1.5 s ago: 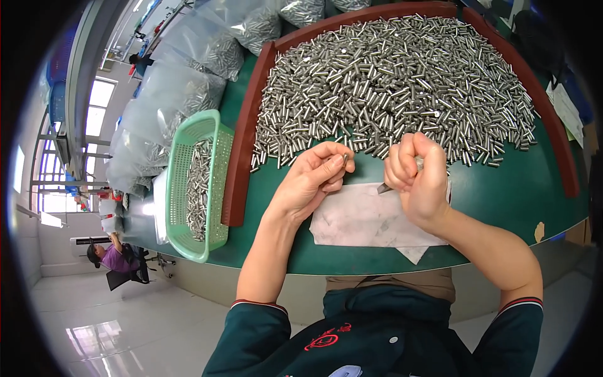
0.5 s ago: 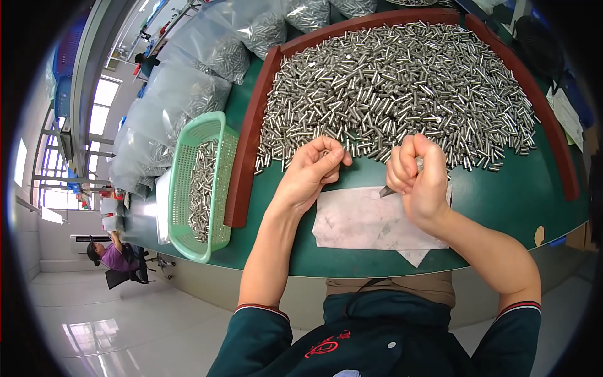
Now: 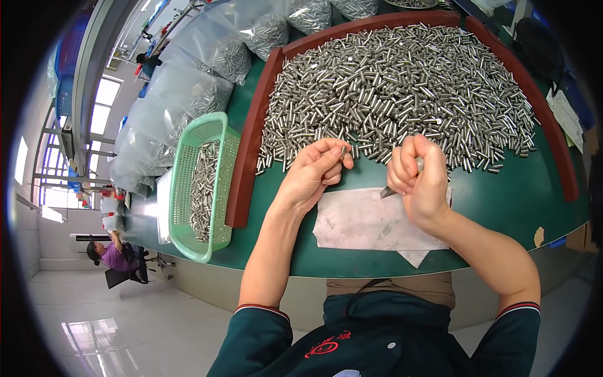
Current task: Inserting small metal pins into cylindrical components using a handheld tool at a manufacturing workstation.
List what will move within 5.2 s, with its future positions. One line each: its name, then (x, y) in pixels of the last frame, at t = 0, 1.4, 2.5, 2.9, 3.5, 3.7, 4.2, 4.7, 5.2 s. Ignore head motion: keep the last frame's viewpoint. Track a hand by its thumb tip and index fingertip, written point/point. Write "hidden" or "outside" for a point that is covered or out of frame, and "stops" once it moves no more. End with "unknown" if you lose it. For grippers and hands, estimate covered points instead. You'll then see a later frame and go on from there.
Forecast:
small steel pin: (343, 152) (374, 197) (378, 192) (352, 160) hidden hidden hidden hidden hidden
small steel pin: hidden hidden hidden hidden hidden hidden (353, 157) (356, 166) (374, 198)
left hand: (338, 148)/(347, 148) (370, 201)/(360, 201) (371, 197)/(361, 195) (342, 161)/(349, 163) (346, 154)/(341, 159) (340, 151)/(340, 144) (345, 160)/(343, 155) (349, 172)/(345, 171) (367, 201)/(360, 199)

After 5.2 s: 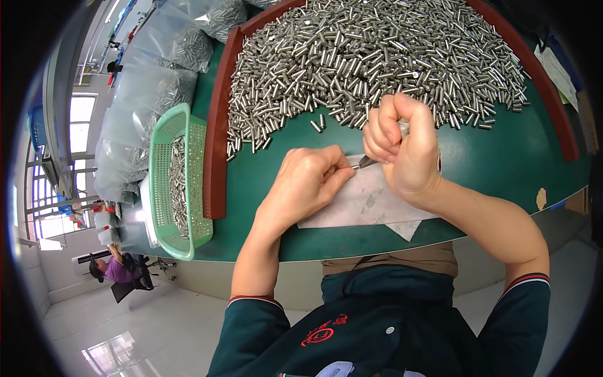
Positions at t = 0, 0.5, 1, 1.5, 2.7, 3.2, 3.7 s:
small steel pin: (353, 168) (354, 168) (355, 169) (346, 158) hidden hidden hidden
small steel pin: hidden hidden hidden hidden (339, 152) (352, 170) hidden
right hand: (394, 96)/(397, 136) (395, 107)/(397, 141) (389, 114)/(390, 152) (383, 107)/(387, 149) (385, 99)/(390, 139) (396, 99)/(398, 136) unknown

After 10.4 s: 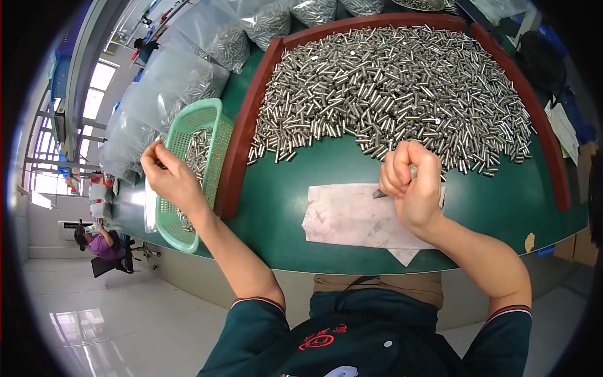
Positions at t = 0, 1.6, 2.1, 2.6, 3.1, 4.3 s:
small steel pin: hidden hidden (334, 163) (336, 153) (367, 191) (368, 194)
left hand: (162, 142)/(158, 141) (344, 150)/(347, 145) (330, 171)/(325, 162) (334, 153)/(333, 159) (362, 192)/(354, 190) (363, 197)/(353, 195)

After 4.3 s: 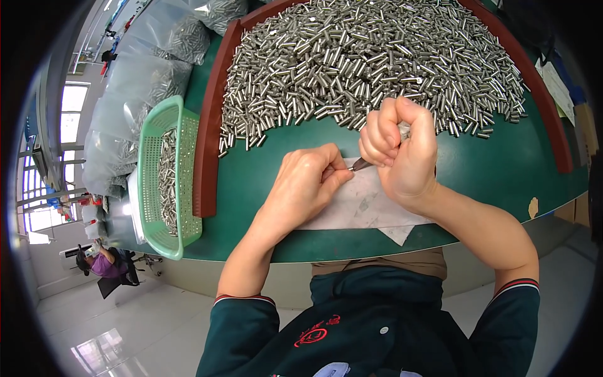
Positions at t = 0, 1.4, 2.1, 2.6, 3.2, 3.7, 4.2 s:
metal hand tool with dark blade: (381, 149) (378, 149) (379, 148) (379, 148) (379, 148) (390, 140) (384, 151)
left hand: (345, 173)/(333, 172) (311, 119)/(309, 119) (271, 108)/(283, 114) (276, 118)/(286, 118) (302, 117)/(303, 118) (345, 172)/(338, 170) (345, 174)/(334, 172)

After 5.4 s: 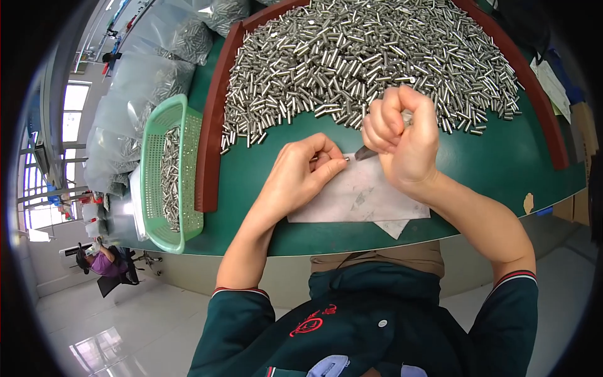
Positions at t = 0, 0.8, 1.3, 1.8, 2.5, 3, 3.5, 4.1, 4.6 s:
small steel pin: hidden (330, 118) (316, 126) (318, 125) hidden hidden hidden hidden hidden
left hand: (339, 162)/(329, 162) (323, 125)/(316, 122) (310, 122)/(320, 118) (309, 125)/(314, 122) (318, 115)/(314, 112) (311, 118)/(315, 118) (312, 117)/(322, 118) (304, 111)/(317, 119) (333, 125)/(324, 118)

